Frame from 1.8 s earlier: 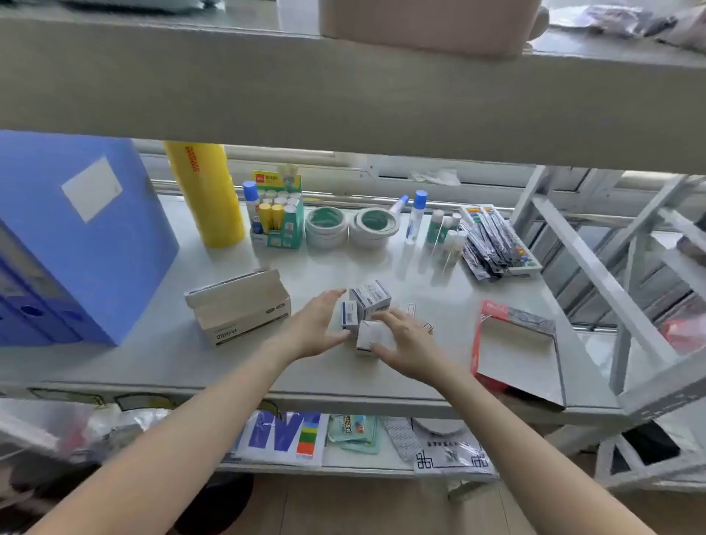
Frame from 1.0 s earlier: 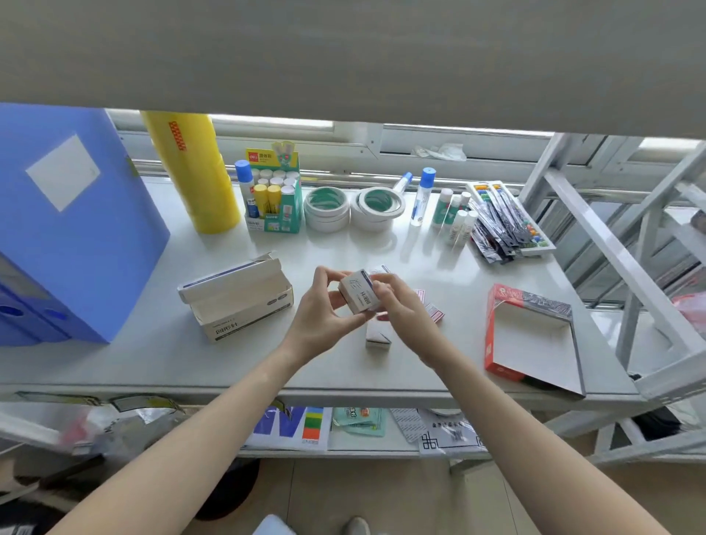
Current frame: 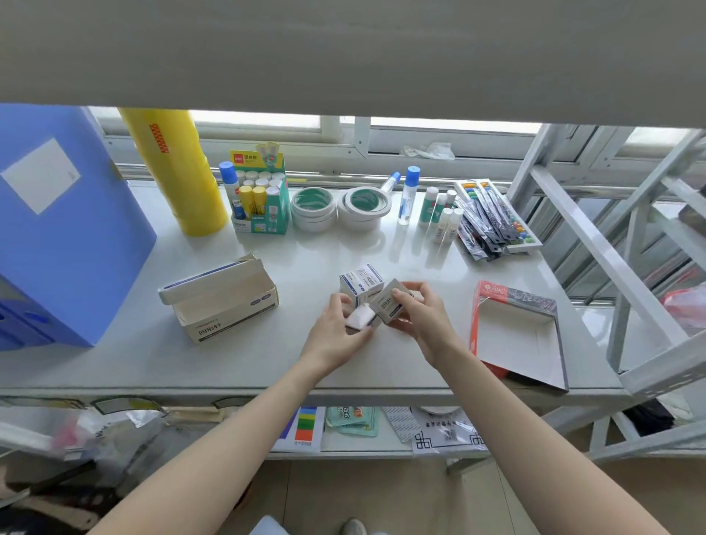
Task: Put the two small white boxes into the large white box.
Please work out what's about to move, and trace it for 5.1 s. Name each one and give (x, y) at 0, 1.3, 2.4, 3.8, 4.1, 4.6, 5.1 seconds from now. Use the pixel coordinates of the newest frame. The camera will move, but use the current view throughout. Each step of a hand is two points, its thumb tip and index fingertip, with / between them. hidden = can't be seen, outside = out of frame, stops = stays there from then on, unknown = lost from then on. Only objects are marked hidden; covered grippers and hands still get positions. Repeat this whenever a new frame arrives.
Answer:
small white paper clip box: (388, 301) (329, 294) (239, 285) (245, 299) (252, 293) stops
small white paper clip box: (361, 318) (326, 319) (230, 301) (239, 312) (247, 307) stops
large white box with lid: (222, 301) (222, 301) (215, 294) (230, 314) stops
left hand: (376, 324)/(353, 305) (324, 290)/(339, 311) (205, 278)/(211, 264) (248, 315)/(237, 295) (252, 312)/(240, 304) (252, 308)/(244, 307) (242, 308)/(239, 308)
right hand: (393, 291)/(394, 287) (331, 292)/(330, 280) (238, 314)/(248, 289) (244, 316)/(255, 282) (264, 306)/(268, 263) (252, 308)/(267, 279) (273, 301)/(274, 284)

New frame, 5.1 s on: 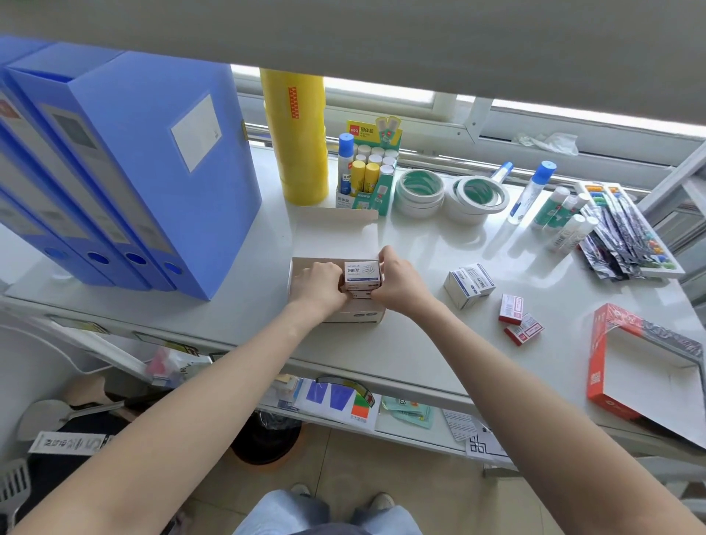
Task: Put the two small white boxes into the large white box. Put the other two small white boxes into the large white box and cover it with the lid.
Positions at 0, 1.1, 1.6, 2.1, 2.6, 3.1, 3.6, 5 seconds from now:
small white paper clip box: (462, 287) (465, 285) (451, 285) (442, 300) (434, 309) (427, 309) (404, 295) (327, 291)
small white paper clip box: (479, 280) (480, 281) (476, 283) (465, 288) (478, 283) (454, 303) (426, 287) (326, 275)
left hand: (347, 289)/(341, 288) (471, 306)/(466, 258) (461, 303)/(448, 263) (458, 324)/(437, 283) (452, 331)/(433, 284) (451, 323)/(436, 281) (425, 311)/(414, 272) (327, 300)/(293, 234)
right hand: (379, 288)/(381, 269) (496, 286)/(492, 268) (493, 300)/(478, 254) (475, 301)/(463, 271) (458, 287)/(471, 265) (445, 323)/(450, 289) (422, 313)/(423, 273) (335, 294)/(374, 220)

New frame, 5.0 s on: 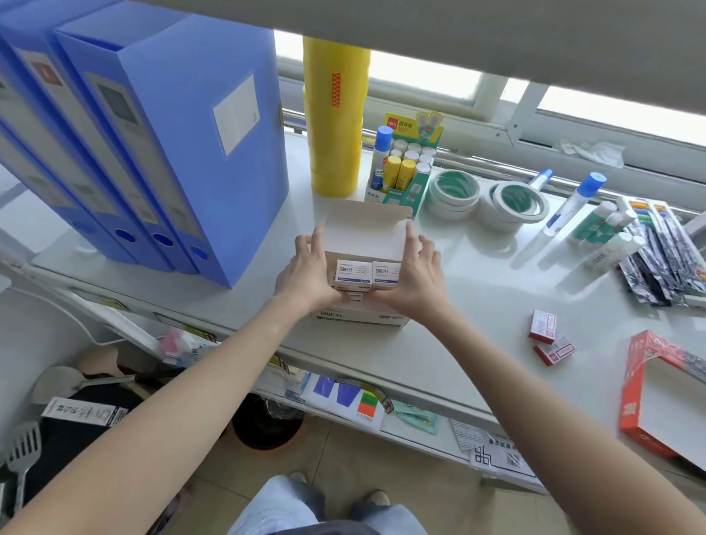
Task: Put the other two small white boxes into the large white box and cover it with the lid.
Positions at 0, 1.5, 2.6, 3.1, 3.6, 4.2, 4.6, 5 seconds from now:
large white box with lid: (362, 287) (365, 289) (361, 291) (363, 289) (365, 287) (340, 257) (320, 244) (317, 245)
left hand: (352, 299)/(323, 227) (346, 280)/(334, 260) (330, 288)/(327, 272) (332, 302)/(326, 296) (341, 313)/(346, 272) (332, 271)/(318, 248) (309, 258)/(297, 236) (365, 258)/(336, 196)
right hand: (361, 293)/(408, 220) (386, 288)/(401, 261) (409, 294)/(399, 283) (411, 304)/(403, 297) (399, 318)/(386, 285) (357, 292)/(365, 260) (336, 275)/(341, 245) (381, 276)/(405, 242)

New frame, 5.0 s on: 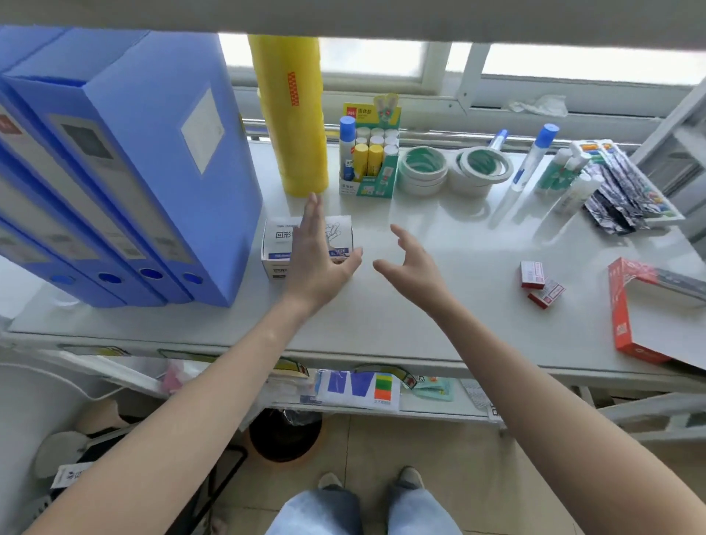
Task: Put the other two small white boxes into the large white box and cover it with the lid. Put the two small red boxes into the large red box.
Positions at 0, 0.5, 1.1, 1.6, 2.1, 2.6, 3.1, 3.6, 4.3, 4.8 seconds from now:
small red staple box: (533, 275) (533, 275) (532, 272) (533, 267) (537, 280) (556, 287) (554, 287) (570, 290) (660, 308) (633, 296)
small red staple box: (546, 293) (550, 292) (554, 290) (581, 283) (598, 282) (609, 271) (579, 274) (573, 281) (666, 298) (638, 288)
large open red box: (662, 314) (662, 314) (662, 314) (662, 314) (662, 314) (662, 314) (662, 314) (662, 314) (662, 314) (642, 311)
left hand: (360, 247)/(318, 193) (501, 296)/(485, 252) (542, 279)/(531, 257) (515, 263)/(539, 255) (553, 267)/(548, 258) (559, 274)/(557, 269) (558, 269)/(569, 268) (578, 270)/(573, 263) (637, 287)/(613, 264) (627, 308)/(606, 268)
right hand: (378, 261)/(393, 225) (534, 289)/(541, 257) (539, 297)/(553, 260) (570, 287)/(572, 273) (602, 280)/(600, 272) (628, 275)/(619, 266) (595, 291)/(602, 271) (599, 284)/(594, 261) (662, 309)/(662, 289) (642, 299)/(646, 289)

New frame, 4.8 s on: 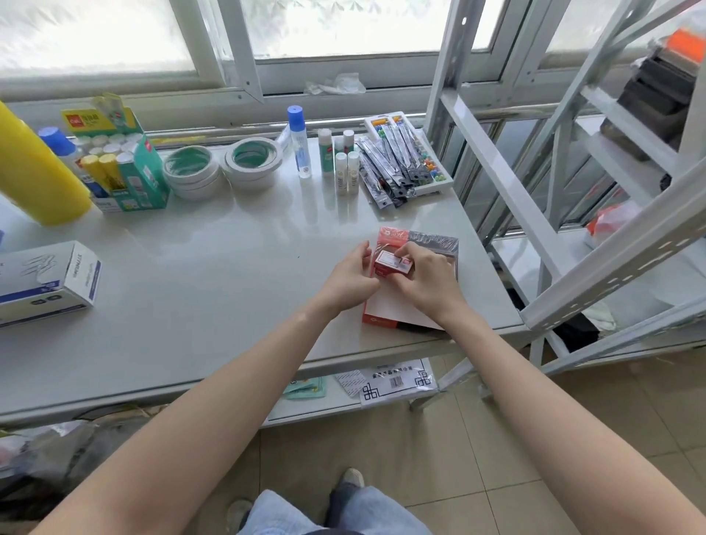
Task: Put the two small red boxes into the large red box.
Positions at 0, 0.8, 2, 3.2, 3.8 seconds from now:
small red staple box: (389, 269) (373, 266) (151, 283) stops
small red staple box: (393, 260) (374, 258) (145, 273) stops
large open red box: (409, 280) (389, 284) (332, 275) (171, 290) (162, 290)
left hand: (373, 284)/(365, 246) (352, 290)/(364, 256) (288, 279)/(310, 257) (85, 287)/(97, 269) (62, 321)/(31, 272)
right hand: (390, 272)/(397, 259) (374, 274)/(396, 249) (373, 270)/(370, 253) (198, 270)/(204, 238) (59, 328)/(70, 273)

